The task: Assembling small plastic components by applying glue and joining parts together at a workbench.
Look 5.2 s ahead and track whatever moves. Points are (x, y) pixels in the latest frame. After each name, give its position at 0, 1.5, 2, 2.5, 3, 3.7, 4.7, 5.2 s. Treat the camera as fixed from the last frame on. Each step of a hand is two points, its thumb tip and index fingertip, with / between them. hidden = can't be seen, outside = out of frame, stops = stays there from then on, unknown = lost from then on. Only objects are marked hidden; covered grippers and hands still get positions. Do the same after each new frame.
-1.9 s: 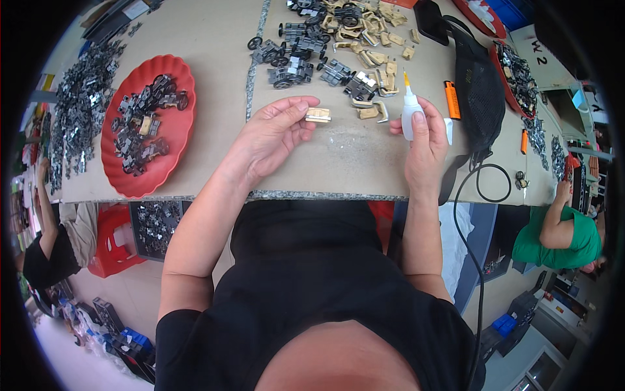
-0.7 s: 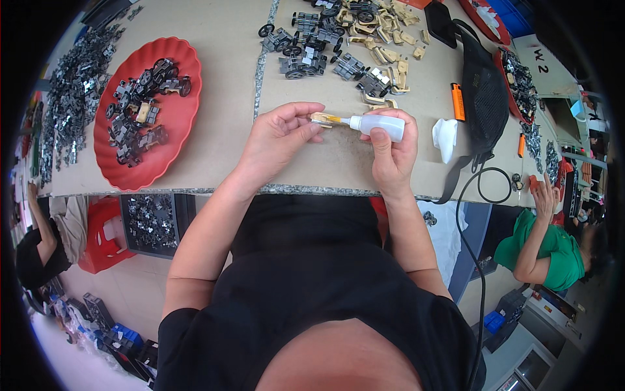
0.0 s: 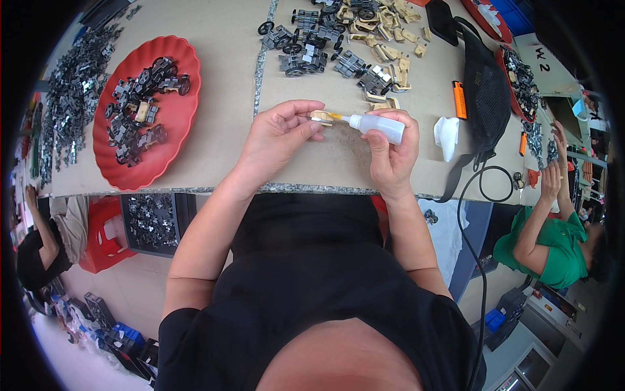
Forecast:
white glue bottle with yellow nozzle: (377, 127) (426, 113) stops
tan U-shaped plastic piece: (322, 117) (358, 130) (365, 130) (339, 135) (339, 135) (353, 128) (341, 125) (330, 131)
grey wheeled toy chassis: (293, 64) (293, 64) (293, 64) (293, 64) (294, 81) (297, 108) (294, 109) (316, 129)
grey wheeled toy chassis: (313, 61) (313, 61) (313, 61) (313, 61) (313, 61) (309, 87) (315, 100) (313, 100)
left hand: (319, 123)/(323, 106) (346, 134)/(356, 117) (339, 110)/(345, 93) (306, 69)/(292, 48) (304, 68)/(300, 47) (287, 108)/(299, 89) (292, 129)/(293, 95) (313, 151)/(311, 113)
right hand: (367, 131)/(381, 115) (399, 135)/(393, 114) (382, 137)/(362, 124) (362, 140)/(365, 128) (325, 150)/(352, 116) (349, 138)/(346, 111) (353, 134)/(340, 109) (336, 149)/(336, 115)

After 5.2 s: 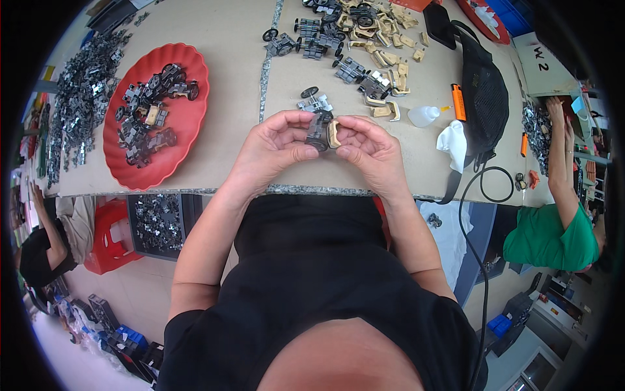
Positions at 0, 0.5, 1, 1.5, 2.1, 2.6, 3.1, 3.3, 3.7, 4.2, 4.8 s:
tan U-shaped plastic piece: (332, 134) (332, 132) (328, 134) (326, 136) (321, 138) (322, 135) (322, 137) (321, 135) (321, 140) (322, 138) (317, 144)
grey wheeled toy chassis: (319, 132) (321, 134) (318, 133) (317, 134) (315, 136) (316, 135) (319, 139) (318, 137) (316, 138) (317, 141) (317, 150)
left hand: (317, 153)/(315, 117) (314, 149)/(316, 123) (313, 143)/(316, 124) (312, 146)/(313, 123) (310, 145)/(310, 125) (311, 142)/(308, 125) (315, 148)/(308, 133) (313, 145)/(308, 129) (309, 147)/(307, 130) (313, 150)/(305, 132) (308, 157)/(313, 137)
right hand: (338, 151)/(338, 119) (339, 146)/(336, 117) (337, 148)/(334, 118) (335, 148)/(329, 122) (333, 147)/(326, 125) (333, 148)/(326, 133) (319, 161)/(322, 132) (324, 158)/(320, 130) (333, 152)/(323, 131) (322, 163)/(323, 137) (324, 160)/(323, 140)

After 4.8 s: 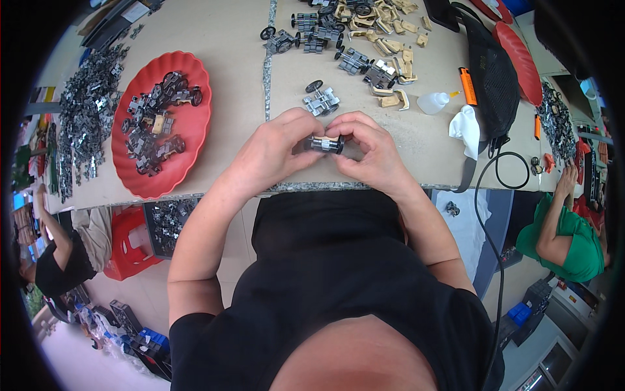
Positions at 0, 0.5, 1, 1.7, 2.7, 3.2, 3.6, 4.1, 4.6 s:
tan U-shaped plastic piece: (325, 140) (326, 147) (328, 145) (329, 130) (328, 131) (330, 136) (325, 128) (339, 131) (334, 138)
grey wheeled toy chassis: (325, 146) (326, 152) (327, 151) (319, 122) (324, 122) (327, 126) (323, 118) (342, 141) (334, 145)
left hand: (317, 153)/(320, 133) (315, 161)/(318, 144) (316, 158)/(319, 143) (307, 152)/(317, 143) (326, 139)/(320, 115) (327, 142)/(321, 119) (322, 133)/(318, 108) (329, 148)/(329, 132) (325, 155)/(325, 139)
right hand: (334, 156)/(331, 135) (334, 162)/(334, 143) (337, 160)/(336, 143) (332, 135)/(329, 116) (332, 138)/(333, 116) (332, 140)/(334, 119) (328, 136)/(333, 109) (340, 156)/(342, 136) (342, 160)/(339, 140)

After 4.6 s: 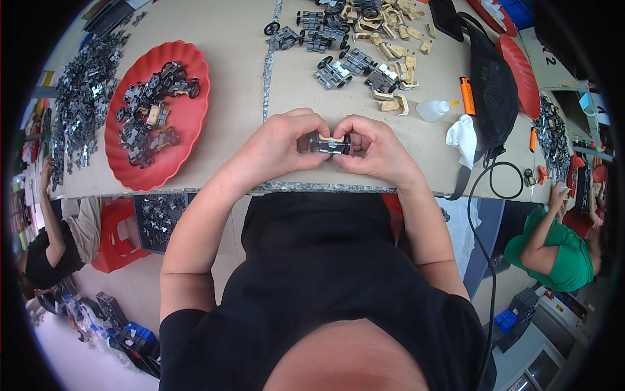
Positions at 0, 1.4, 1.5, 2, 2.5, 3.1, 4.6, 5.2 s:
white glue bottle with yellow nozzle: (433, 109) (433, 109) (433, 108) (416, 113) (389, 109) (379, 125) (381, 125) (403, 107)
tan U-shaped plastic piece: (331, 140) (163, 118) stops
grey wheeled toy chassis: (330, 147) (174, 119) stops
tan U-shaped plastic piece: (383, 96) hidden hidden (320, 107) (323, 114) (325, 118) (324, 116) (311, 115)
left hand: (322, 156)/(323, 140) (378, 107)/(398, 99) (368, 102)/(386, 91) (322, 112)/(323, 96) (322, 120)/(327, 105) (321, 123)/(327, 106) (321, 122)/(327, 106) (302, 123)/(304, 106)
right hand: (338, 162)/(336, 142) (424, 119)/(444, 107) (422, 115)/(438, 103) (420, 117)/(418, 98) (397, 109)/(396, 96) (375, 128)/(381, 112) (370, 130)/(385, 115) (387, 111)/(401, 97)

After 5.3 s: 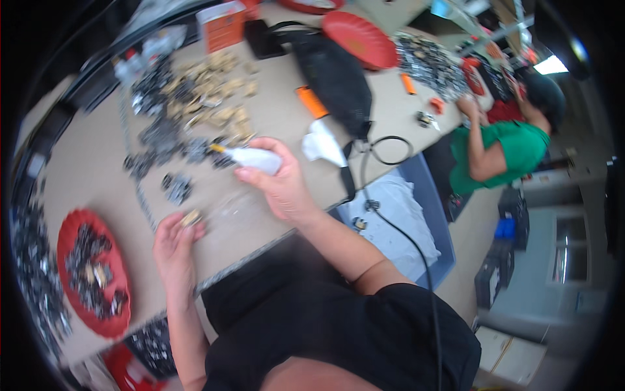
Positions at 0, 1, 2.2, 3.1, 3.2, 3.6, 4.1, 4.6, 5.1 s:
white glue bottle with yellow nozzle: (253, 159) (288, 145) stops
grey wheeled toy chassis: (177, 188) (177, 188) (188, 195) (201, 219) (204, 223) (202, 225) (208, 227) (210, 226) (205, 229)
tan U-shaped plastic piece: (191, 218) (233, 218) (246, 194) (221, 202) (220, 201) (213, 209) (217, 217) (218, 218) (213, 220)
left hand: (189, 226)/(184, 213) (226, 227)/(225, 210) (177, 187)/(172, 182) (199, 234)/(193, 225) (205, 236)/(196, 217) (208, 236)/(198, 218) (210, 238)/(198, 221) (214, 236)/(200, 217) (209, 236)/(195, 219)
right hand: (244, 171)/(251, 145) (264, 199)/(241, 192) (260, 189)/(235, 195) (231, 199)/(216, 199) (230, 198)/(215, 199) (221, 207)/(209, 206) (227, 225)/(211, 204) (230, 223)/(215, 206) (224, 226)/(210, 207)

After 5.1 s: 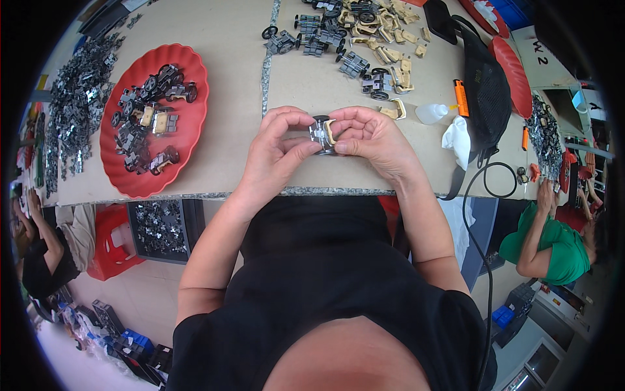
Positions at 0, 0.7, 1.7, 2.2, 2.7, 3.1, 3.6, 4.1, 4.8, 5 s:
grey wheeled toy chassis: (320, 135) (321, 133) (312, 130) (314, 139) (314, 148) (315, 149) (315, 144) stops
tan U-shaped plastic piece: (328, 132) (328, 130) (319, 129) (318, 133) (315, 142) (317, 143) (315, 138) stops
left hand: (316, 144)/(312, 120) (317, 143)/(312, 120) (316, 144)/(306, 125) (317, 149)/(308, 122) (304, 155)/(307, 137) (303, 155)/(307, 140) (310, 150)/(308, 135) (314, 148)/(311, 135) (309, 144)/(309, 128) (310, 147)/(311, 134)
right hand: (337, 145)/(329, 119) (339, 138)/(333, 119) (327, 146)/(326, 122) (322, 156)/(323, 132) (321, 159)/(323, 139) (321, 161)/(323, 142) (322, 157)/(323, 138) (327, 154)/(329, 134) stops

